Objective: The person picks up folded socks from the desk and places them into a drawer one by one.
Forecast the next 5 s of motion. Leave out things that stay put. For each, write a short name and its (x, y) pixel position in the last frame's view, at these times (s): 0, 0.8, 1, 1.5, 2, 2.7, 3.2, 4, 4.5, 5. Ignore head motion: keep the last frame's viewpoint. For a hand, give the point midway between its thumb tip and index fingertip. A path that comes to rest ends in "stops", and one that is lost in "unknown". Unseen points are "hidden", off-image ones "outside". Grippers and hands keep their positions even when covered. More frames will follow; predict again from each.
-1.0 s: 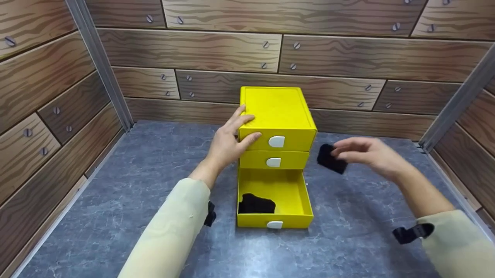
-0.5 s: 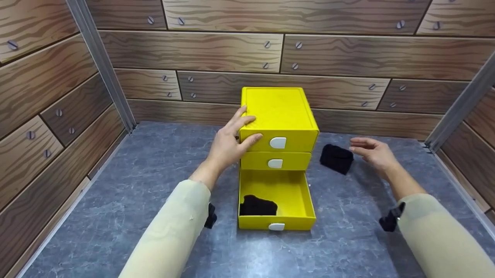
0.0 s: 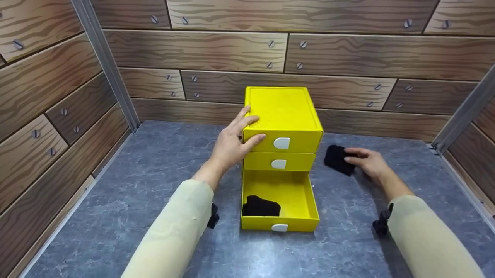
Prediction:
folded black sock: (340, 159) (339, 162) (338, 168) (342, 186) (334, 193) (297, 200) (295, 207) (294, 210) stops
right hand: (349, 157) (347, 166) (346, 170) (350, 184) (343, 190) (306, 197) (303, 205) (307, 202) (313, 204) (300, 231)

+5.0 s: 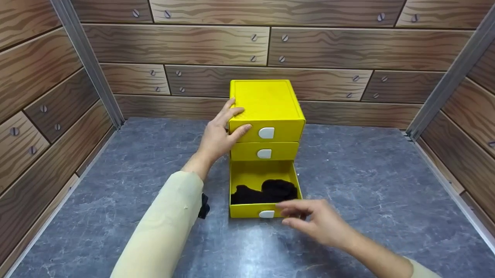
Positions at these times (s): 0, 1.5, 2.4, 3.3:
yellow drawer with white handle: (265, 193) (263, 181) (263, 173) (262, 169)
right hand: (286, 215) (272, 202) (270, 184) (270, 179)

